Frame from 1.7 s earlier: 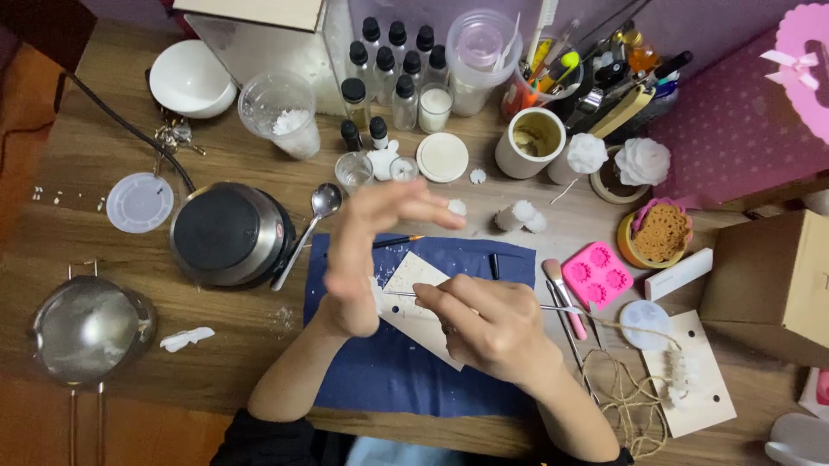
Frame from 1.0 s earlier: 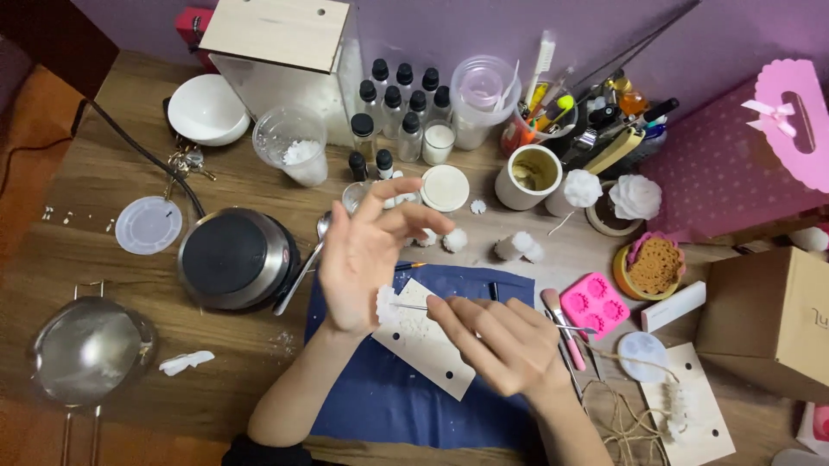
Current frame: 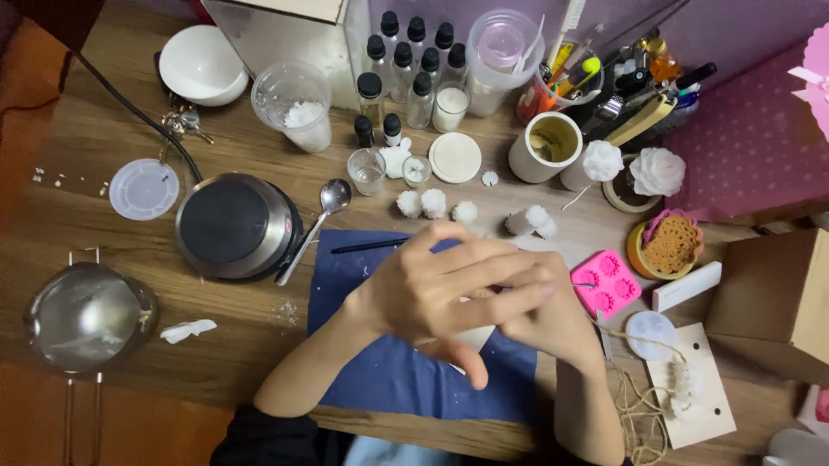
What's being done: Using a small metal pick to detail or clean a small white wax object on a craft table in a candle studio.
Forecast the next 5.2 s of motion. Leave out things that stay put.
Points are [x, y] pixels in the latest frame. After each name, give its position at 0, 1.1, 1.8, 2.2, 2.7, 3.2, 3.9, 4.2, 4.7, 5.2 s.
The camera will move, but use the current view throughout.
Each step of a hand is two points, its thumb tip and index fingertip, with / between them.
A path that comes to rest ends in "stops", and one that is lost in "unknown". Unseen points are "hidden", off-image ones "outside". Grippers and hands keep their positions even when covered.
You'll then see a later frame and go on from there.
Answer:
small white wax flower: hidden [394, 287] [391, 292] [388, 305] [389, 296] [389, 289] [393, 298] [391, 296] [389, 293] [404, 299]
thin metal pick: hidden [426, 288] [425, 291] [420, 309] [420, 301] stops
left hand: [484, 392]/[546, 289] [339, 280]/[472, 244] [290, 290]/[411, 224] [291, 264]/[419, 213] [344, 404]/[446, 304] [337, 166]/[430, 156] [401, 263]/[465, 275] [377, 397]/[483, 319] [324, 175]/[413, 152] [323, 318]/[402, 227]
right hand: [493, 292]/[490, 307] [474, 288]/[441, 286] [477, 291]/[443, 291] [455, 336]/[438, 302] [481, 299]/[462, 299] [445, 297]/[436, 283] [458, 299]/[431, 298] [472, 297]/[452, 307] [443, 302]/[436, 289] [458, 296]/[440, 295]

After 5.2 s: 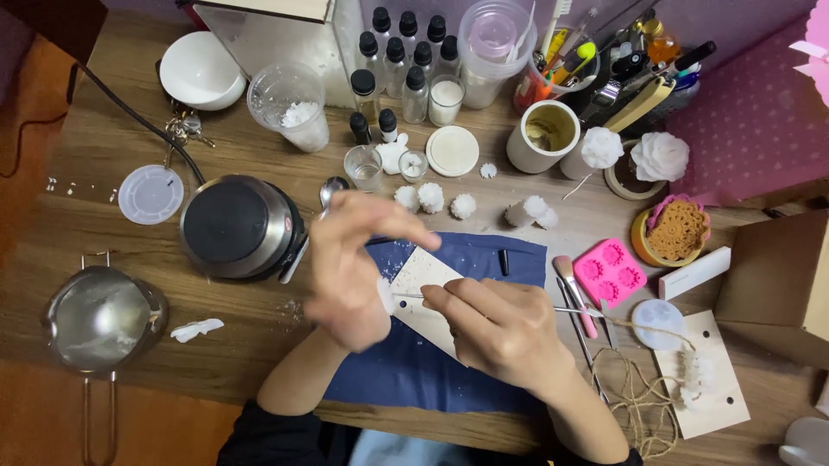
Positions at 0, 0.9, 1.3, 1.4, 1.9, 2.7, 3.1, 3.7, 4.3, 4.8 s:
left hand: [303, 317]/[385, 225] [295, 187]/[375, 148] [285, 256]/[387, 178] [286, 302]/[395, 194] [413, 435]/[494, 324] [308, 221]/[424, 171] [308, 337]/[432, 226] [273, 273]/[359, 181] [311, 203]/[413, 156] [349, 382]/[449, 264]
right hand: [451, 291]/[433, 291] [450, 286]/[434, 271] [447, 301]/[432, 284] [436, 296]/[433, 284] [464, 309]/[490, 307] [437, 299]/[432, 290] [430, 307]/[430, 294] [475, 285]/[441, 279] [458, 317]/[434, 285] [475, 307]/[437, 296]

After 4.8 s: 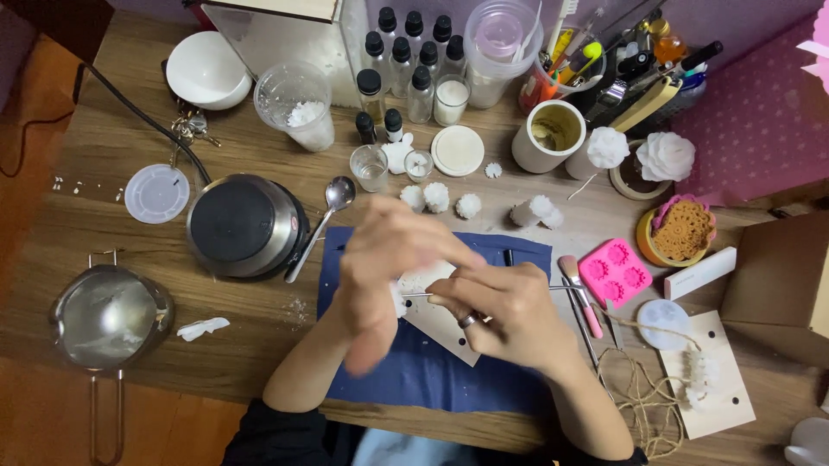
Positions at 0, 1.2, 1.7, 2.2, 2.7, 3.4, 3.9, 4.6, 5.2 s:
small white wax flower: [398, 299] [402, 294] [397, 286] [394, 280] [379, 291] [387, 294] [388, 292] [379, 290] [370, 285]
thin metal pick: [422, 295] [425, 294] [433, 281] [429, 282] [421, 292] [423, 296] [426, 291] [421, 293] [411, 286]
left hand: [345, 387]/[448, 267] [328, 270]/[415, 183] [373, 366]/[438, 274] [321, 183]/[399, 135] [306, 182]/[402, 150] [347, 329]/[436, 221] [271, 251]/[357, 178] [314, 213]/[411, 165] [354, 289]/[439, 245]
right hand: [474, 310]/[436, 298] [448, 294]/[449, 291] [451, 279]/[441, 288] [465, 279]/[449, 276] [465, 285]/[438, 279] [478, 297]/[443, 291] [459, 284]/[435, 284] [471, 300]/[437, 280] [432, 294]/[415, 290]

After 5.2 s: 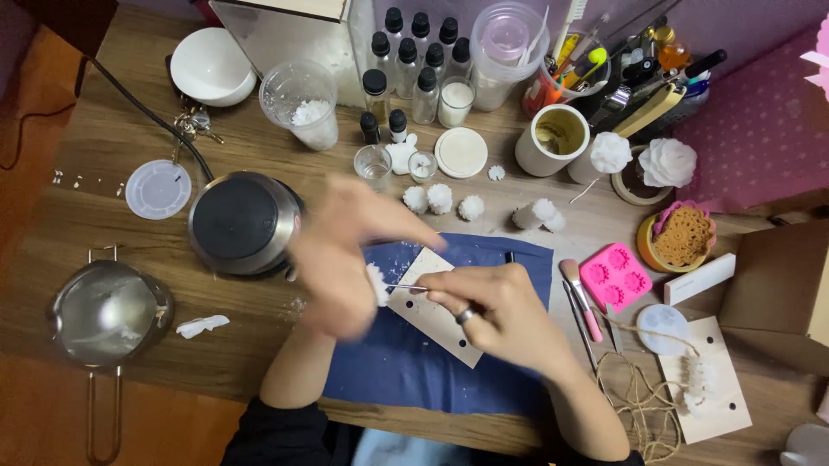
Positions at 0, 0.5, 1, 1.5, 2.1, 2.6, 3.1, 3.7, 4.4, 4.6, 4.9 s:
small white wax flower: [377, 285] [374, 289] [379, 285] [392, 293] [442, 285] [463, 254] [467, 259] [413, 262] [475, 271] stops
thin metal pick: [414, 287] [415, 293] [420, 289] [421, 300] [475, 285] [493, 251] [496, 257] [443, 274] [505, 275] [506, 274] [508, 265]
left hand: [363, 289]/[445, 247] [328, 169]/[412, 136] [319, 175]/[411, 143] [331, 304]/[439, 213] [406, 259]/[426, 184] [492, 279]/[482, 226] [490, 285]/[490, 231] [404, 201]/[503, 210] [490, 312]/[496, 222] [496, 314]/[494, 248] [502, 298]/[493, 249]
right hand: [435, 295]/[418, 291] [455, 291]/[426, 276] [459, 288]/[433, 271] [485, 308]/[443, 295] [513, 293]/[470, 289] [539, 260]/[503, 247] [518, 255]/[502, 254] [486, 286]/[465, 269] [525, 272]/[510, 269] [521, 263]/[511, 265] [555, 261]/[520, 254]

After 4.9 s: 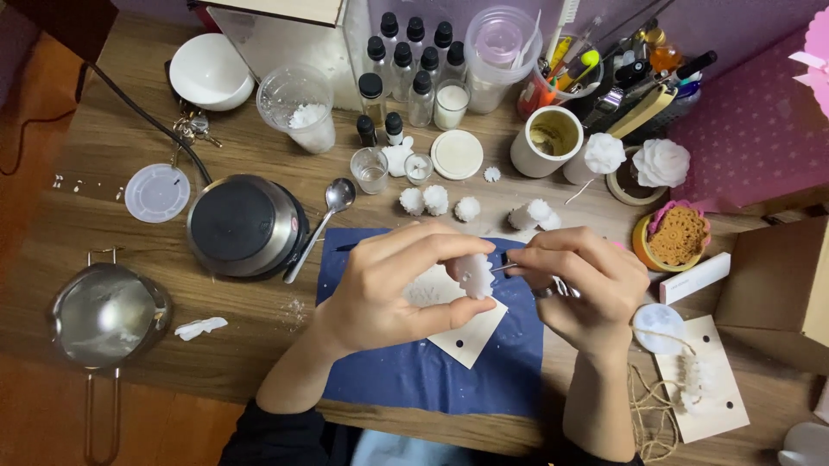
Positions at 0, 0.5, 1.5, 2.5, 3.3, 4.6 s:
thin metal pick: [505, 267] [510, 270] [521, 268] [521, 269] [523, 275] [527, 282]
left hand: [498, 299]/[488, 251] [496, 296]/[491, 253] [498, 296]/[496, 253] [488, 284]/[498, 255] [484, 282]/[499, 259] [487, 300]/[495, 266]
right hand: [551, 263]/[516, 255] [520, 262]/[515, 263] [533, 259]/[538, 259] [530, 263]/[535, 265] [547, 269]/[537, 278] [535, 277]/[546, 274]

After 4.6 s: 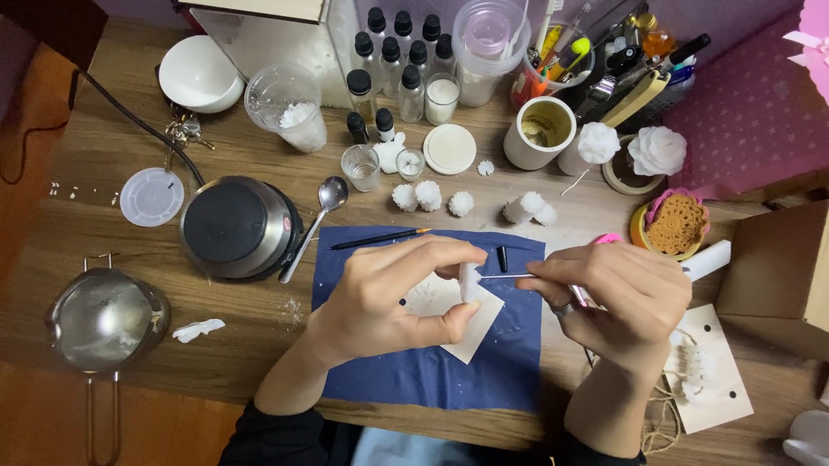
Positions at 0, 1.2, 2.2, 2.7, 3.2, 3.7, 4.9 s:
small white wax flower: [469, 281] [459, 297] [446, 269] [425, 264] [429, 284] [435, 266] [432, 287]
thin metal pick: [513, 276] [528, 312] [525, 276] [513, 285] [500, 283] hidden hidden
left hand: [473, 295]/[478, 260] [475, 329]/[474, 272] [476, 293]/[457, 250] [465, 277]/[474, 274] [482, 276]/[484, 280] [444, 278]/[459, 265] [482, 299]/[457, 299]
right hand: [521, 270]/[532, 267] [544, 318]/[556, 299] [538, 284]/[536, 275] [534, 289]/[519, 278] [511, 299]/[500, 278] [622, 276]/[602, 263] [630, 313]/[663, 277]

